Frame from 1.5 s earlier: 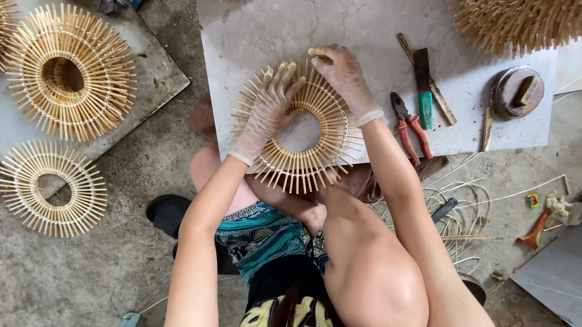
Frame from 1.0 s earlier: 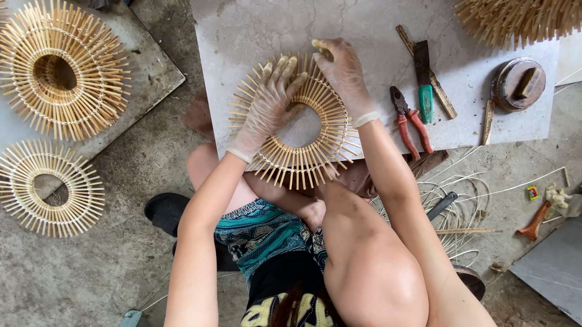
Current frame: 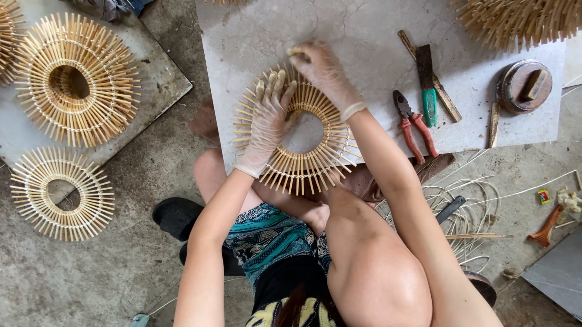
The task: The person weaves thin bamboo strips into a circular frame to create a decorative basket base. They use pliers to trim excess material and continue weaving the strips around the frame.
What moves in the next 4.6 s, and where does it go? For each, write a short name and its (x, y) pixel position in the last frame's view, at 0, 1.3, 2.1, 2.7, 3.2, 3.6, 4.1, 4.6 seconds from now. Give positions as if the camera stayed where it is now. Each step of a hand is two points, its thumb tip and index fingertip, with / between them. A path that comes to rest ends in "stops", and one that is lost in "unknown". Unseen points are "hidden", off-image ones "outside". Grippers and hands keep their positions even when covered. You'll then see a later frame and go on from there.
left hand: (299, 112)/(291, 79) (303, 114)/(305, 78) (304, 114)/(301, 81) (296, 112)/(291, 80) stops
right hand: (289, 64)/(288, 58) (316, 70)/(314, 60) (310, 64)/(305, 53) (297, 65)/(292, 56) (306, 65)/(308, 58) (298, 66)/(301, 57) (290, 65)/(286, 59) (286, 62)/(284, 59)

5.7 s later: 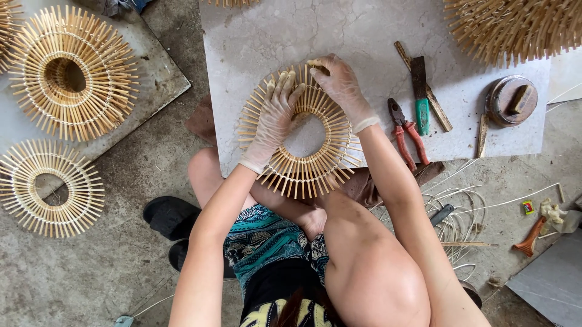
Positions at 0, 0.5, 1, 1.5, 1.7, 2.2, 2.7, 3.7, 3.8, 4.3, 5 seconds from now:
round bamboo spoke frame: (301, 134) (300, 135) (301, 138) (296, 131) (293, 131) (292, 132) (291, 128) (289, 131) (290, 131) (294, 130) (294, 133)
left hand: (307, 116)/(301, 82) (309, 119)/(308, 82) (309, 118)/(310, 86) (299, 112)/(297, 81) (298, 111)/(292, 75) (300, 112)/(298, 77) (293, 106)/(293, 75) (296, 110)/(293, 77) (296, 112)/(296, 78) (298, 109)/(298, 77) (301, 116)/(301, 81)
right hand: (311, 71)/(311, 62) (325, 70)/(324, 60) (323, 74)/(321, 66) (305, 63)/(307, 57) (306, 62)/(307, 51) (311, 67)/(310, 50) (302, 61)/(299, 51) (311, 65)/(308, 54) (310, 65)/(311, 58) (307, 62)/(309, 58) (313, 67)/(313, 52)

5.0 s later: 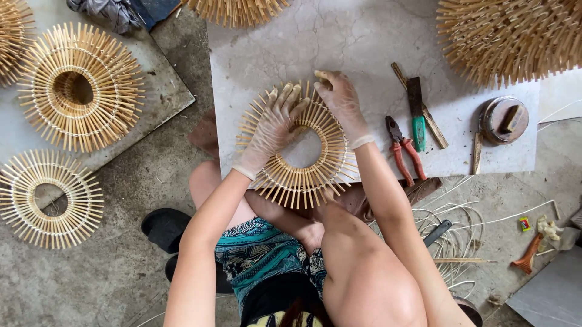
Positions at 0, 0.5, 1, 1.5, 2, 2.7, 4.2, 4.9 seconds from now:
right hand: (316, 84)/(316, 70) (318, 82)/(319, 78) (311, 90)/(312, 79) (306, 87)/(308, 79) (312, 88)/(311, 79) (314, 90)/(312, 80) (311, 84)/(307, 76) (317, 82)/(314, 74)

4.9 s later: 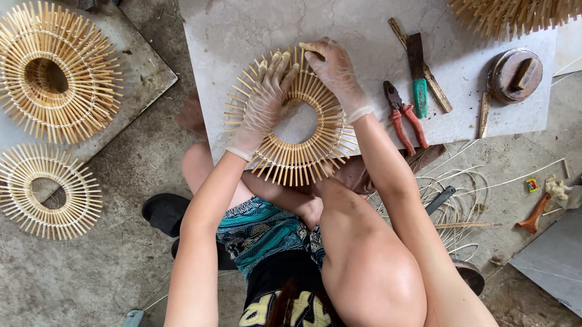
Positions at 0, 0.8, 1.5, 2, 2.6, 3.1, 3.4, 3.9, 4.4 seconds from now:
round bamboo spoke frame: (292, 121) (291, 124) (287, 124) (290, 126) (289, 127) (290, 126) (293, 123) (274, 97) (295, 117)
left hand: (299, 105)/(295, 64) (299, 108)/(294, 66) (286, 108)/(270, 69) (295, 105)/(286, 63) (302, 111)/(302, 72) (303, 116)/(300, 80) (311, 152)/(311, 128) (291, 129)/(288, 100) (244, 138)/(228, 118)
right hand: (306, 55)/(302, 45) (308, 58)/(304, 45) (295, 52)/(294, 40) (303, 59)/(301, 45) (315, 66)/(316, 50) (327, 64)/(330, 45) (396, 79)/(396, 67) (396, 143)/(395, 131) (363, 170)/(356, 169)

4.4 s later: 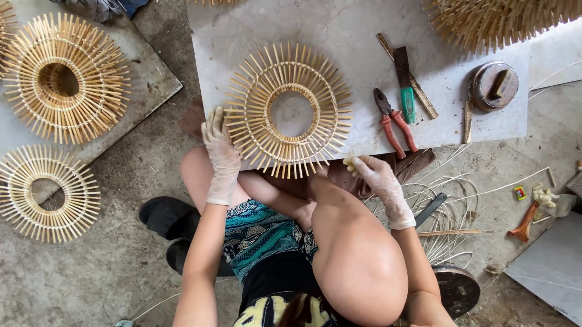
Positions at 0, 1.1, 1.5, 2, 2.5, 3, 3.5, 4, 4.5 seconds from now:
round bamboo spoke frame: (291, 112) (294, 108) (282, 87) (280, 71) (278, 74) (283, 49) outside outside outside
left hand: (243, 131)/(229, 111) (313, 176)/(310, 127) (280, 155)/(279, 127) (169, 115)/(198, 102) (158, 114)/(190, 99) (137, 103)/(174, 90) outside outside outside
right hand: (355, 161)/(349, 162) (336, 168)/(329, 169) (328, 143)/(315, 139) (368, 97)/(344, 92) (348, 100)/(343, 92) (340, 103)/(355, 60) outside outside outside

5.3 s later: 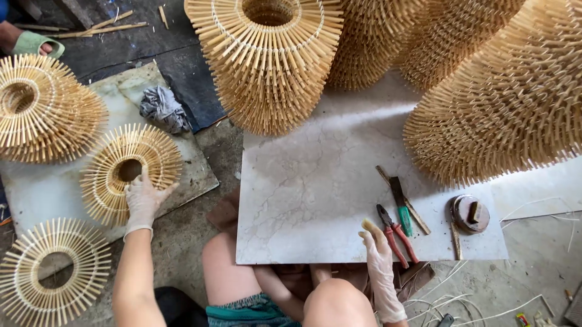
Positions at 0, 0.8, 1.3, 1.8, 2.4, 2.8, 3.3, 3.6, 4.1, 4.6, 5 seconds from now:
round bamboo spoke frame: (131, 173) (289, 207) (289, 190) (286, 188) (288, 188) (287, 186) (299, 184) (301, 181) (304, 179) (300, 178) (293, 181)
red-handled pliers: (393, 233) (393, 233) (393, 233) (393, 233) (393, 233) (380, 208) (385, 227) (351, 270) (345, 276) (344, 266) (352, 270)
left hand: (178, 188)/(140, 165) (234, 200)/(245, 205) (315, 214)/(311, 175) (300, 217)/(304, 197) (297, 213)/(295, 205) (285, 215)/(280, 198) (300, 214)/(300, 198) (304, 209)/(310, 191) (311, 210)/(314, 187) (308, 209)/(307, 196) (294, 212)/(300, 201)
right hand: (366, 234)/(368, 223) (363, 241)/(357, 235) (328, 240)/(320, 249) (341, 233)/(333, 237) (325, 211)/(327, 214) (372, 210)/(383, 199) (382, 228)/(382, 216) (350, 271)/(351, 247) (346, 271)/(338, 268) (346, 268)/(345, 246) (356, 273)/(354, 247)

